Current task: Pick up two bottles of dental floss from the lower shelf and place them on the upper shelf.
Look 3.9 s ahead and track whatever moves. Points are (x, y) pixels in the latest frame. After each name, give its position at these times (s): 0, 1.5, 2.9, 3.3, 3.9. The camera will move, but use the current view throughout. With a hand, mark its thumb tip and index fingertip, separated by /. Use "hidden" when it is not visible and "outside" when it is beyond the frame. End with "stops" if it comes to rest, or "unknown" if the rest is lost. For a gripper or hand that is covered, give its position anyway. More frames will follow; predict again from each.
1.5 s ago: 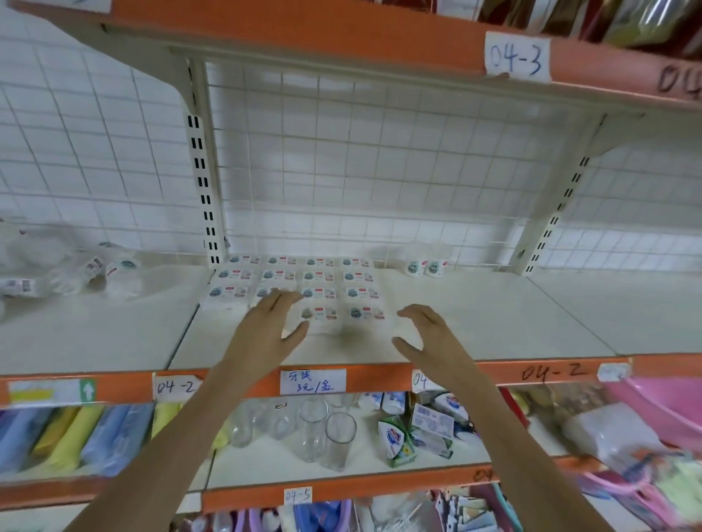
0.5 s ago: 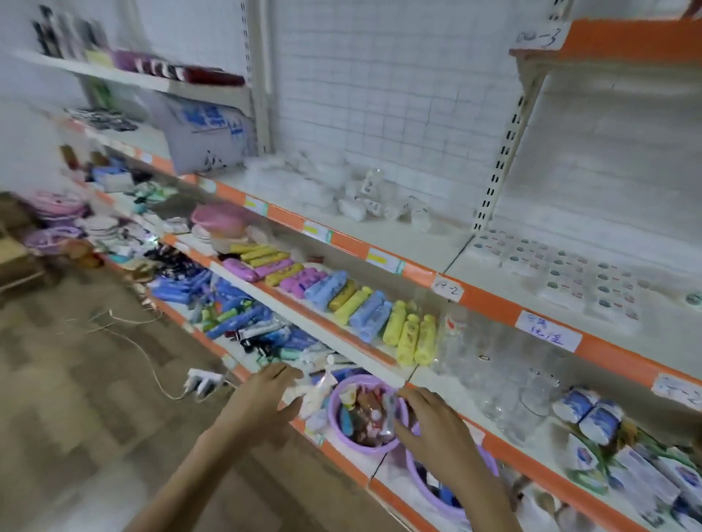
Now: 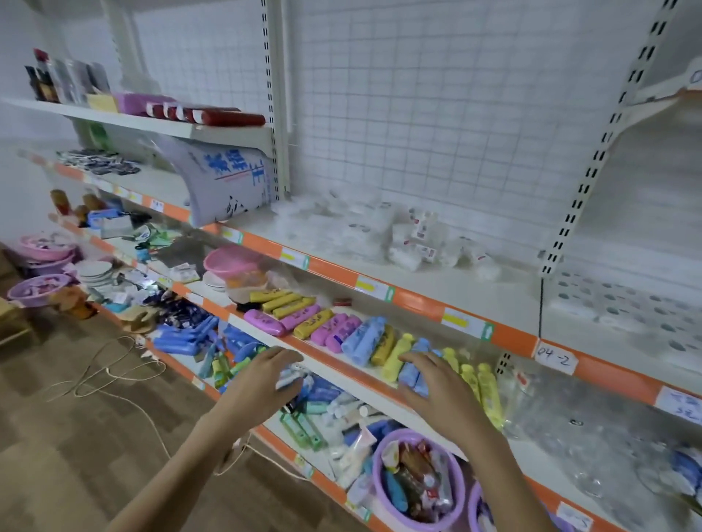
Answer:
dental floss bottle: hidden (397, 233) (531, 308) (691, 529) outside
dental floss bottle: (423, 227) (415, 214) (576, 331) outside outside
left hand: (302, 371)/(304, 348) (409, 234)/(404, 229) (562, 300)/(571, 307) outside outside
right hand: (398, 377)/(397, 348) (422, 215)/(429, 211) (591, 330)/(649, 344) outside outside

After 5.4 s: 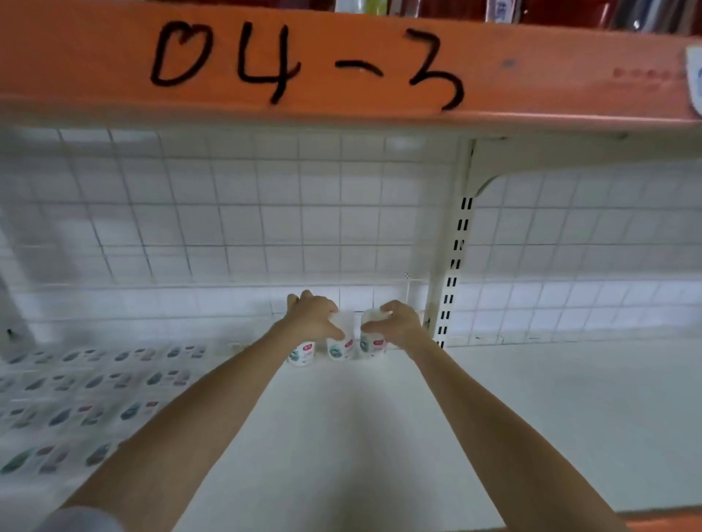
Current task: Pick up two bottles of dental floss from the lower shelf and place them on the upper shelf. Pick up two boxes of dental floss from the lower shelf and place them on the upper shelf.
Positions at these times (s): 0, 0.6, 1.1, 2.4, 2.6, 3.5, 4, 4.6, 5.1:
dental floss bottle: (341, 339) (332, 342) (331, 344) (327, 349) (327, 349) hidden hidden hidden hidden
dental floss bottle: (373, 336) (361, 339) (359, 341) (357, 347) (357, 347) hidden hidden hidden hidden
left hand: (347, 334)/(338, 313) (335, 331)/(333, 312) (342, 328)/(335, 313) (302, 439)/(302, 417) outside/(253, 514) unknown
right hand: (361, 326)/(380, 309) (356, 332)/(374, 318) (352, 331)/(365, 315) (386, 461)/(388, 440) outside unknown

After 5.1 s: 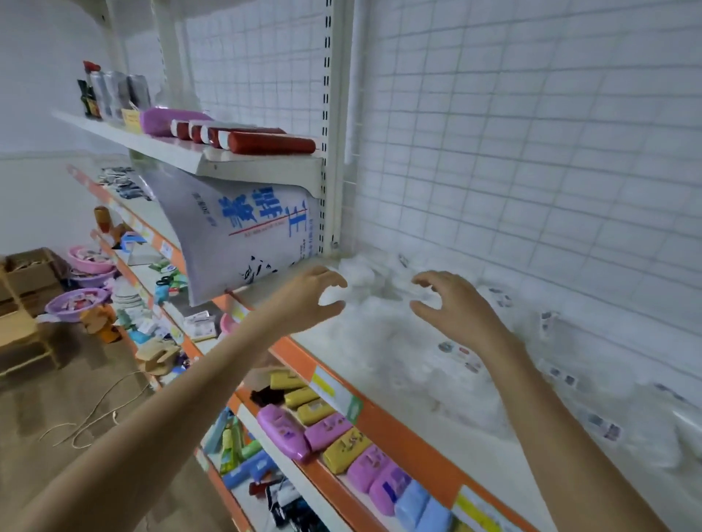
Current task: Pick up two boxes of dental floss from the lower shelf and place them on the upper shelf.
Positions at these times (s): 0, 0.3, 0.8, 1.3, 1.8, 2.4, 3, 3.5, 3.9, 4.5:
clear dental floss box: hidden (375, 304) (382, 308) (379, 297) (378, 277) (376, 272) (375, 292) (399, 319) outside hidden
clear dental floss box: hidden (417, 321) (412, 326) (413, 318) (415, 296) (417, 285) (406, 305) (465, 379) outside hidden
left hand: (345, 301)/(346, 283) (374, 318)/(388, 301) (370, 318)/(390, 304) (370, 300)/(376, 295) (369, 254)/(375, 262) (361, 247)/(372, 258) (355, 311)/(374, 278) (375, 338)/(395, 296) outside unknown
right hand: (410, 300)/(411, 278) (400, 330)/(414, 309) (401, 334)/(411, 307) (411, 335)/(411, 306) (426, 287)/(420, 279) (409, 302)/(422, 269) (393, 329)/(413, 290) (443, 410)/(484, 368) outside unknown

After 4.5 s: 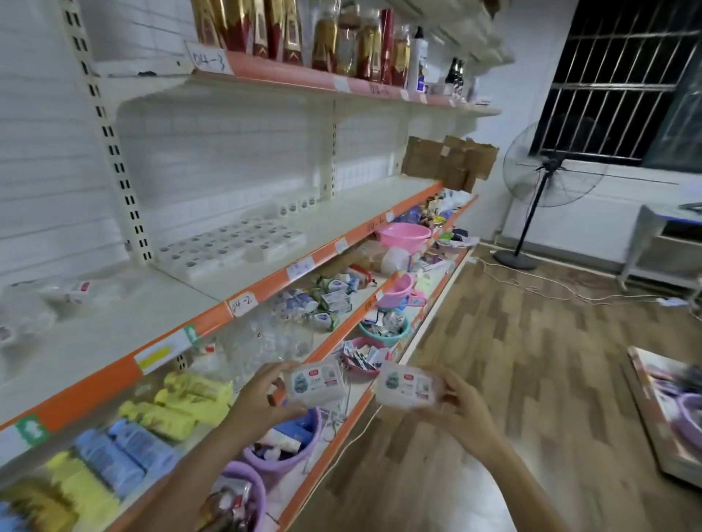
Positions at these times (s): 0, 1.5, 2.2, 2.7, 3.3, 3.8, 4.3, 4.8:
clear dental floss box: (315, 383) (217, 263) (216, 271) stops
clear dental floss box: (407, 387) (248, 255) stops
left hand: (308, 411)/(310, 365) (220, 279)/(197, 263) (214, 283)/(195, 272) (217, 282)/(192, 269) (312, 292)/(294, 296) (351, 414)/(323, 416) outside outside
right hand: (411, 417)/(419, 373) (263, 253)/(246, 247) (257, 258)/(251, 256) (260, 256)/(246, 248) (358, 269)/(346, 269) (357, 342)/(339, 344) (226, 475)/(185, 482) outside

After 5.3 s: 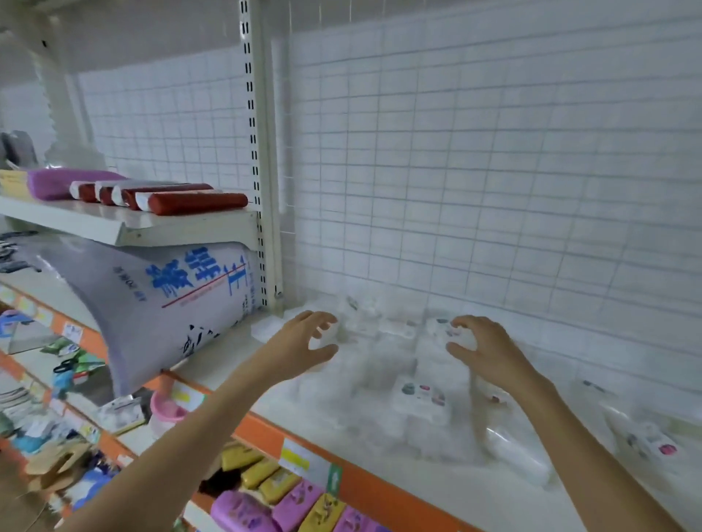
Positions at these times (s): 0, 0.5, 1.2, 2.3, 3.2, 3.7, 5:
clear dental floss box: (401, 308) (401, 308) (401, 314) (384, 323) outside hidden outside
clear dental floss box: (446, 330) (440, 328) (437, 330) (454, 348) hidden hidden hidden
left hand: (336, 348)/(336, 322) (392, 289)/(385, 315) (394, 331)/(387, 313) (373, 344)/(378, 308) outside unknown
right hand: (447, 344)/(449, 323) (432, 333)/(462, 321) (428, 342)/(453, 321) (451, 374)/(475, 335) unknown

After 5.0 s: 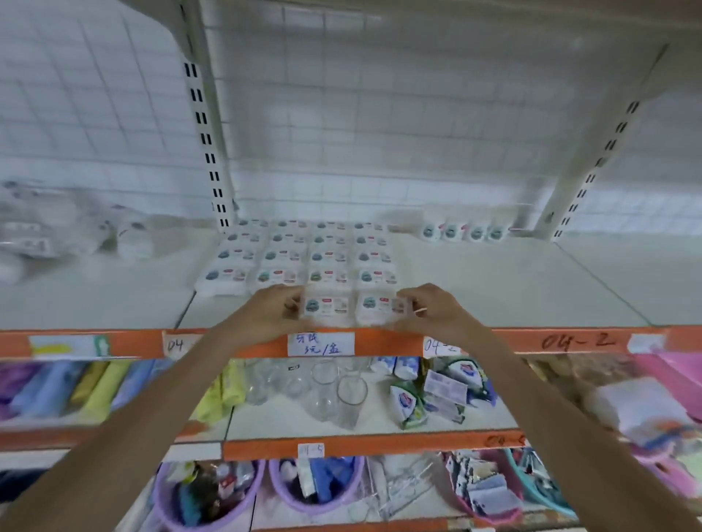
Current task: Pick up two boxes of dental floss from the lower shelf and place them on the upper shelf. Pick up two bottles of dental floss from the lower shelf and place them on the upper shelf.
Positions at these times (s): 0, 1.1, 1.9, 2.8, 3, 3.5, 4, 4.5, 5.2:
clear dental floss box: (326, 307) (325, 305) (341, 344) hidden hidden hidden hidden hidden hidden
clear dental floss box: (383, 307) (378, 305) (396, 332) hidden hidden hidden hidden hidden hidden
dental floss bottle: hidden hidden hidden hidden hidden (53, 199) (53, 199) (49, 205) outside
dental floss bottle: hidden hidden hidden hidden hidden hidden (34, 196) (57, 208) outside
left hand: (315, 326)/(309, 310) (319, 312)/(306, 290) outside outside outside outside outside (17, 179)/(3, 173) outside
right hand: (391, 326)/(399, 297) (391, 318)/(393, 295) (488, 526)/(482, 480) outside outside outside (14, 215)/(51, 183) (21, 212)/(80, 202) outside/(3, 148)

